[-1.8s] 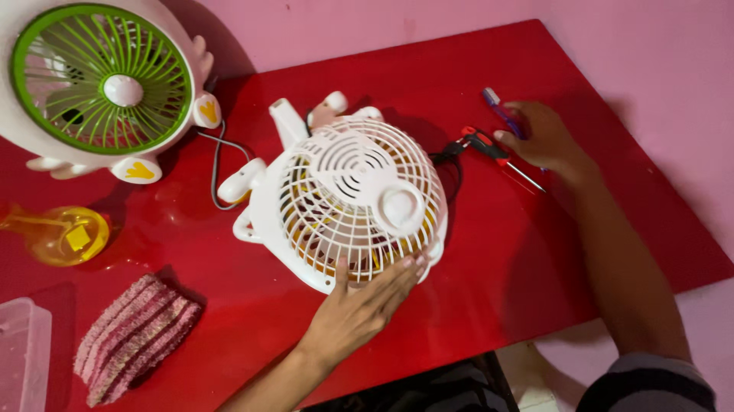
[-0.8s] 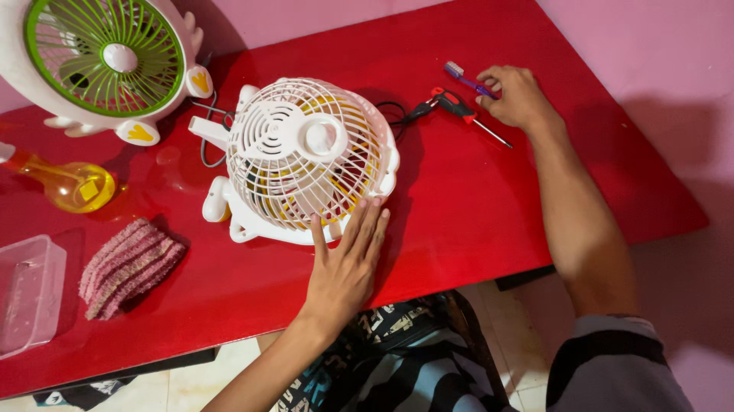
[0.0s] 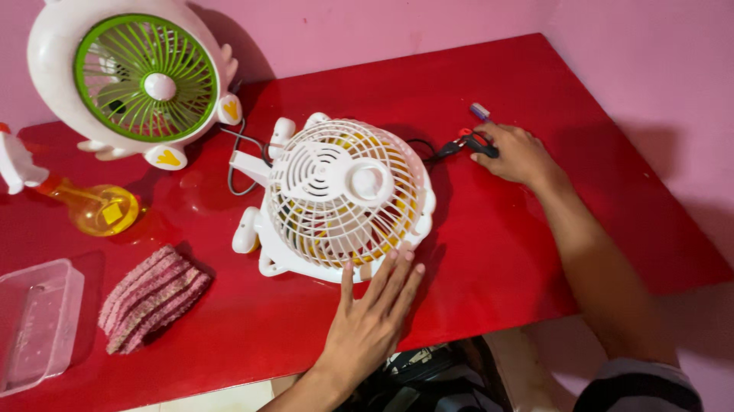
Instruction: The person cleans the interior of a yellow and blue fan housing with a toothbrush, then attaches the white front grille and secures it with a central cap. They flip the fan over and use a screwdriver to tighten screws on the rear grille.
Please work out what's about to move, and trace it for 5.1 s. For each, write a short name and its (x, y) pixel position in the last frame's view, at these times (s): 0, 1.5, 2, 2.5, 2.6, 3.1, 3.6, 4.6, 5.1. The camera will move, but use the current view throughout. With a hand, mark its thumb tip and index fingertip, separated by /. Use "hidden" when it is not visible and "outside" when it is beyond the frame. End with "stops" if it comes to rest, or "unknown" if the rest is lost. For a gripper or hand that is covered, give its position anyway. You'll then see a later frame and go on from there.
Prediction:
red and black screwdriver: (486, 149) hidden hidden hidden (431, 103) (449, 106) (432, 123) (332, 195) (342, 181)
left hand: (400, 316)/(414, 265) (21, 347)/(22, 330) (39, 339)/(55, 329) (39, 334)/(52, 329) (38, 335)/(46, 328) (19, 340)/(25, 321) (146, 327)/(136, 296) (271, 285)/(270, 273) (275, 299)/(279, 284)

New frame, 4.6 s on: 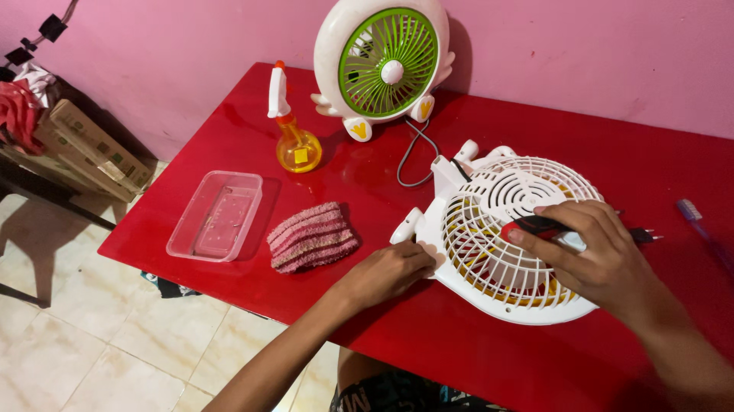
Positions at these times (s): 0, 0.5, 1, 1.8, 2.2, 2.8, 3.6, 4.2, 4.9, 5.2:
white fan with yellow interior: (516, 238) (515, 236) (517, 235) (528, 203) (529, 196) (543, 196) stops
red and black screwdriver: (533, 227) (546, 218) (552, 216) (592, 175) (628, 214) (577, 238) (547, 243) (543, 243) (538, 248) (542, 252)
left hand: (429, 277)/(429, 266) (428, 291)/(437, 281) (433, 298)/(445, 283) (480, 301)/(487, 280) (500, 292)/(500, 270) (483, 276)/(504, 244) (483, 281)/(499, 226) stops
right hand: (536, 252)/(512, 239) (554, 238)/(528, 229) (561, 228)/(536, 225) (588, 180)/(582, 180) (598, 215)/(636, 215) (560, 260)/(609, 219) (535, 268)/(556, 223) (534, 267)/(560, 222) (546, 270)/(550, 232) (529, 261)/(539, 228)

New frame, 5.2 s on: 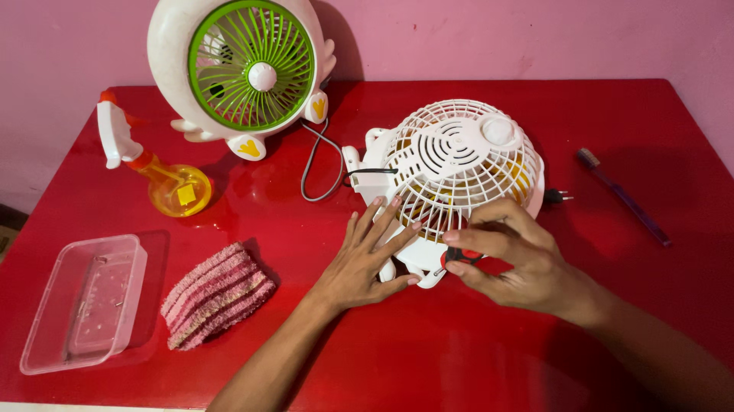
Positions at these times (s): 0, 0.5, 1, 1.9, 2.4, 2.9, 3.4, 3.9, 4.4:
right hand: (449, 266)/(448, 232) (451, 267)/(448, 225) (459, 261)/(454, 235) (454, 270)/(446, 241) (470, 261)/(451, 244) (474, 271)/(458, 245) (482, 262)/(459, 249) (467, 269)/(457, 240) (458, 280)/(444, 242)

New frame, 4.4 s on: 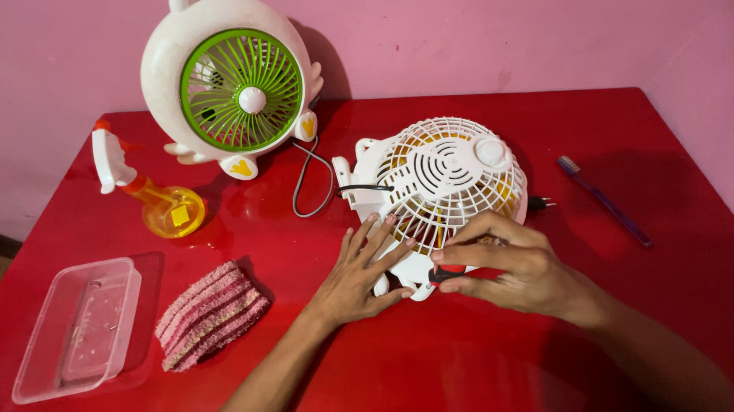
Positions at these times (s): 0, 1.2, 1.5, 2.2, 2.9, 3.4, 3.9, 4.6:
white fan with yellow interior: hidden (438, 193) (437, 192) (437, 193) (441, 200) (429, 206) stops
red and black screwdriver: (446, 271) (443, 270) (440, 271) (451, 267) (491, 229) hidden hidden (462, 258)
right hand: (445, 289)/(430, 253) (444, 279)/(434, 249) (457, 280)/(437, 254) (450, 286)/(436, 237) (484, 230)/(497, 191) unknown

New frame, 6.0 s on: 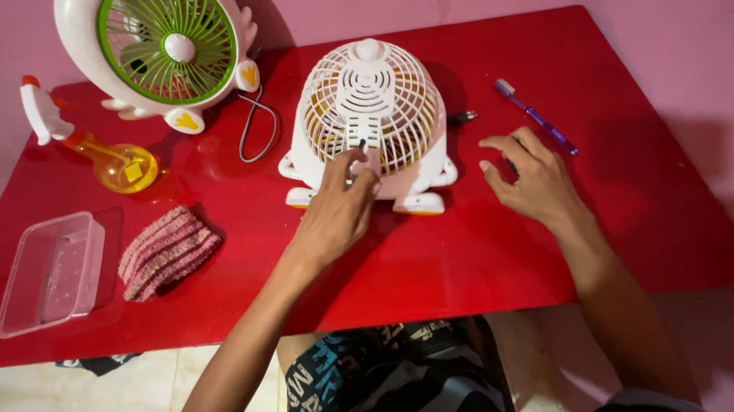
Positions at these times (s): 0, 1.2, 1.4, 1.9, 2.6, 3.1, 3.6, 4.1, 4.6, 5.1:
red and black screwdriver: hidden (521, 134) (472, 103) (352, 135) (336, 133) (332, 142) (322, 155) stops
left hand: (374, 189)/(373, 176) (371, 171)/(372, 162) (335, 174)/(338, 164) (329, 194)/(334, 186) (334, 201)/(336, 194) (332, 198)/(334, 189) (336, 200)/(323, 195) (334, 206)/(320, 190) (327, 208)/(315, 152) (329, 209)/(308, 133)
right hand: (485, 164)/(485, 142) (531, 137)/(514, 89) (461, 111)/(475, 52) (354, 157)/(348, 116) (338, 158)/(326, 118) (334, 163)/(323, 124) (328, 178)/(314, 140) stops

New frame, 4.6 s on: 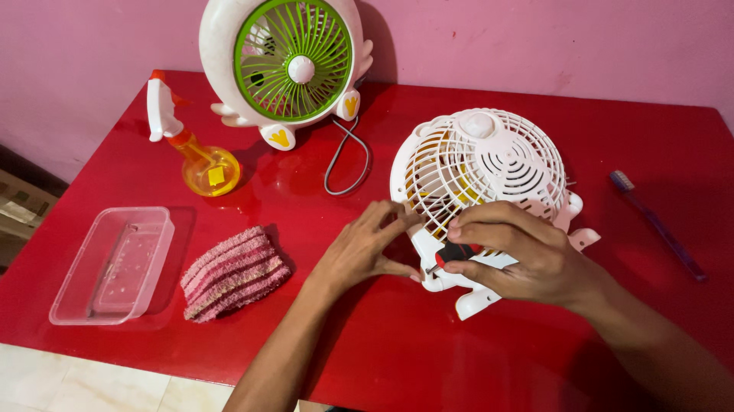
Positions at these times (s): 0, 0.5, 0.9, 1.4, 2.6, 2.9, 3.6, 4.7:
red and black screwdriver: (454, 253) (456, 251) (456, 251) (463, 247) (482, 231) (480, 232) (480, 233) (462, 243)
left hand: (418, 281)/(420, 220) (418, 281)/(422, 202) (418, 283)/(422, 199) (421, 281)/(423, 216) (427, 278)/(424, 268) (431, 285)/(426, 273) (433, 281)/(427, 263) (424, 273)/(416, 226)
right hand: (452, 275)/(457, 235) (453, 275)/(458, 235) (454, 274)/(459, 234) (461, 269)/(473, 228) (473, 250)/(502, 208) (470, 251)/(496, 211) (470, 254)/(493, 213) (458, 267)/(466, 226)

